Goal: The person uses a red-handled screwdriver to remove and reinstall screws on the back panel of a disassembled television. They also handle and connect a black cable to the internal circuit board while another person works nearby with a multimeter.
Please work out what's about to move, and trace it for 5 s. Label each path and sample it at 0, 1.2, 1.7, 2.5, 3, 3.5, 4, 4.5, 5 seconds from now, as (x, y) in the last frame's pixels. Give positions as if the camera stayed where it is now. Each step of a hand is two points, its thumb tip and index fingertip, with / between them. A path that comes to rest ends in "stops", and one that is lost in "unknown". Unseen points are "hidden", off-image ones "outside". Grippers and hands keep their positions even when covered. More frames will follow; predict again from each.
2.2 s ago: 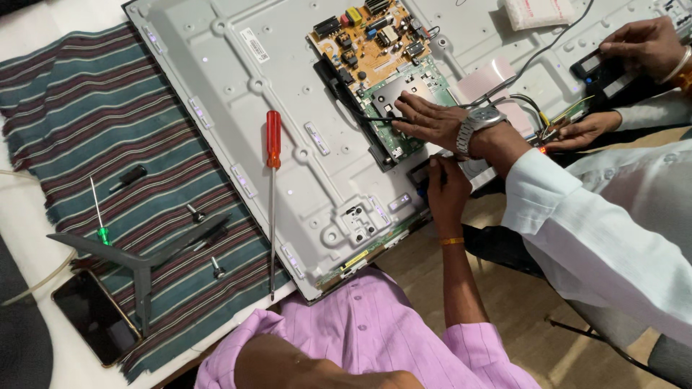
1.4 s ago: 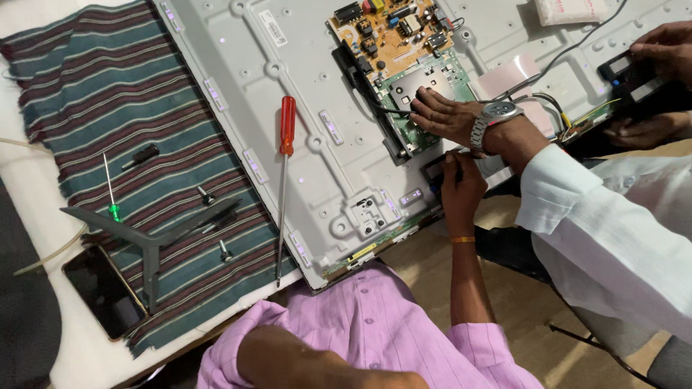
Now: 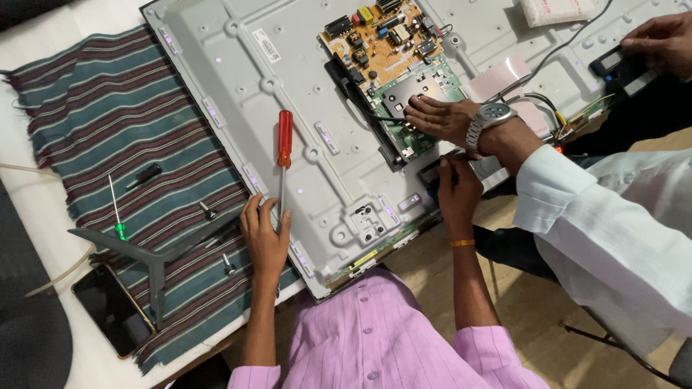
right hand: (444, 161)/(444, 158) (436, 162)/(437, 159) (435, 162)/(436, 158) (433, 169)/(440, 159) stops

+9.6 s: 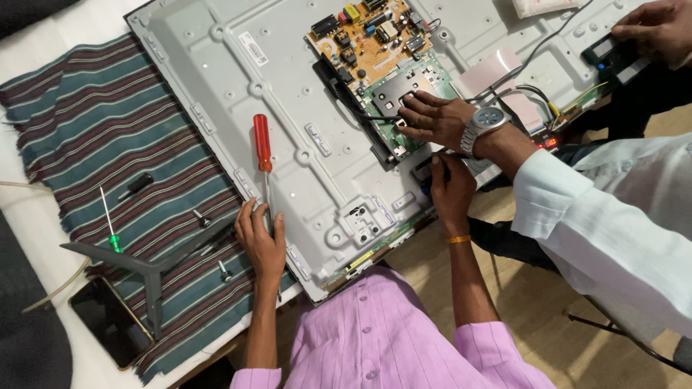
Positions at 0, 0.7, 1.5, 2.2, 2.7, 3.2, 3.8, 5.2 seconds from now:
left hand: (281, 215)/(267, 205) (277, 216)/(263, 207) (274, 216)/(260, 207) (275, 217)/(261, 207) (274, 222)/(259, 213) (272, 233)/(255, 222) (271, 234)/(254, 224) (287, 217)/(275, 205)
right hand: (436, 158)/(436, 155) (432, 160)/(431, 157) (430, 160)/(430, 157) (431, 162)/(433, 158) (431, 170)/(431, 165) (425, 178)/(426, 173) (425, 181)/(426, 176) (445, 157)/(446, 155)

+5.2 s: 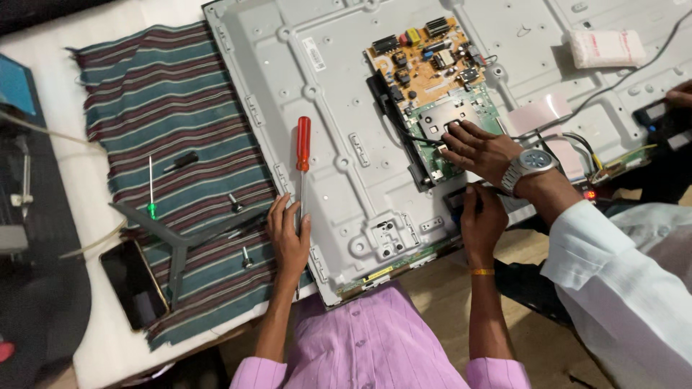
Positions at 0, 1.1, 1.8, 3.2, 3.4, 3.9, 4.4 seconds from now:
red-handled screwdriver: (303, 183) (401, 204) (442, 199) (368, 175) (378, 178) (385, 171) (375, 168)
left hand: (308, 215)/(299, 203) (364, 239)/(368, 222) (334, 238)/(333, 229) (320, 222)/(306, 208) stops
right hand: (471, 188)/(472, 185) (389, 221)/(378, 210) (421, 205)/(421, 183) (367, 174)/(370, 153) (376, 176)/(381, 158) (382, 168)/(385, 167) (376, 166)/(379, 168)

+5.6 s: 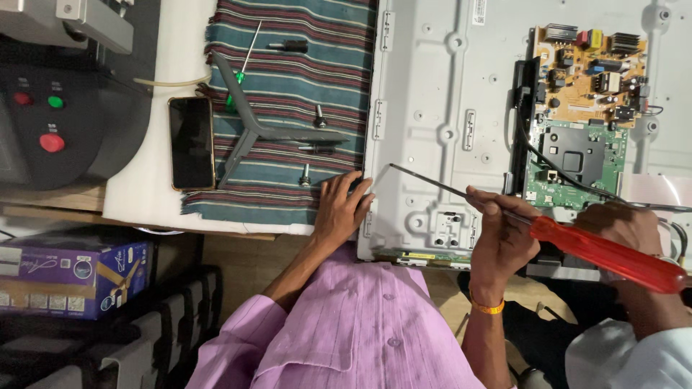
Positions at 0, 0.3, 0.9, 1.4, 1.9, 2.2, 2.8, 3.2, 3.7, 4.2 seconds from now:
red-handled screwdriver: (522, 219) (545, 226) (545, 182) (534, 172) (533, 168) (528, 170) (528, 197) (496, 204) (457, 166) (347, 116)
left hand: (372, 198)/(368, 180) (372, 197)/(368, 179) (370, 195)/(367, 177) (367, 193)/(365, 174) (366, 193)/(363, 175) (365, 193)/(363, 176) (366, 194)/(360, 177) (364, 194)/(358, 176) (365, 197)/(367, 185) (326, 187)/(324, 176)
right hand: (491, 202)/(497, 197) (515, 203)/(526, 200) (519, 164)/(525, 158) (507, 162)/(514, 154) (496, 166)/(504, 152) (491, 167)/(501, 151) (475, 187)/(484, 183) (458, 199)/(465, 195) (419, 185)/(422, 180) (388, 178)/(388, 167)

